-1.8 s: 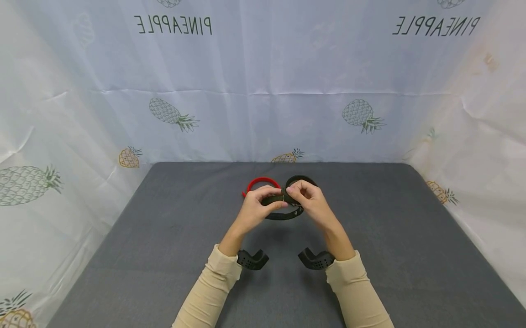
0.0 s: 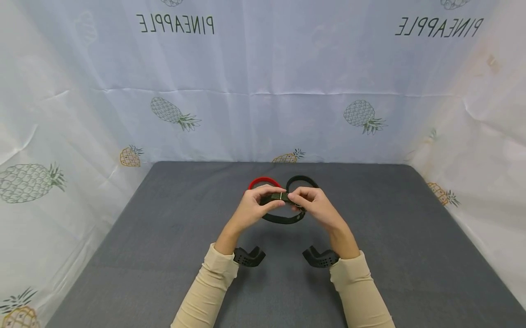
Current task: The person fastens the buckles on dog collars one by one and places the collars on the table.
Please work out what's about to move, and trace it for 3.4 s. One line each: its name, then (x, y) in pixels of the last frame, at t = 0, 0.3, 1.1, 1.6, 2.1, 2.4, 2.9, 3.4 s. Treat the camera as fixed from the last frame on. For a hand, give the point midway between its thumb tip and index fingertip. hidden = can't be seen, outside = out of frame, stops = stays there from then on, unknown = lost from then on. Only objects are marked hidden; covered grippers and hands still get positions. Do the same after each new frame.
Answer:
dark green dog collar: (284, 208) (285, 208) (279, 198) (282, 198) (290, 194) (301, 190) (320, 186) (331, 186)
left hand: (285, 199) (286, 200) (273, 187) (275, 189) (269, 186) stops
right hand: (290, 202) (291, 202) (298, 194) (301, 193) (308, 190) (316, 187) (332, 188) (345, 192)

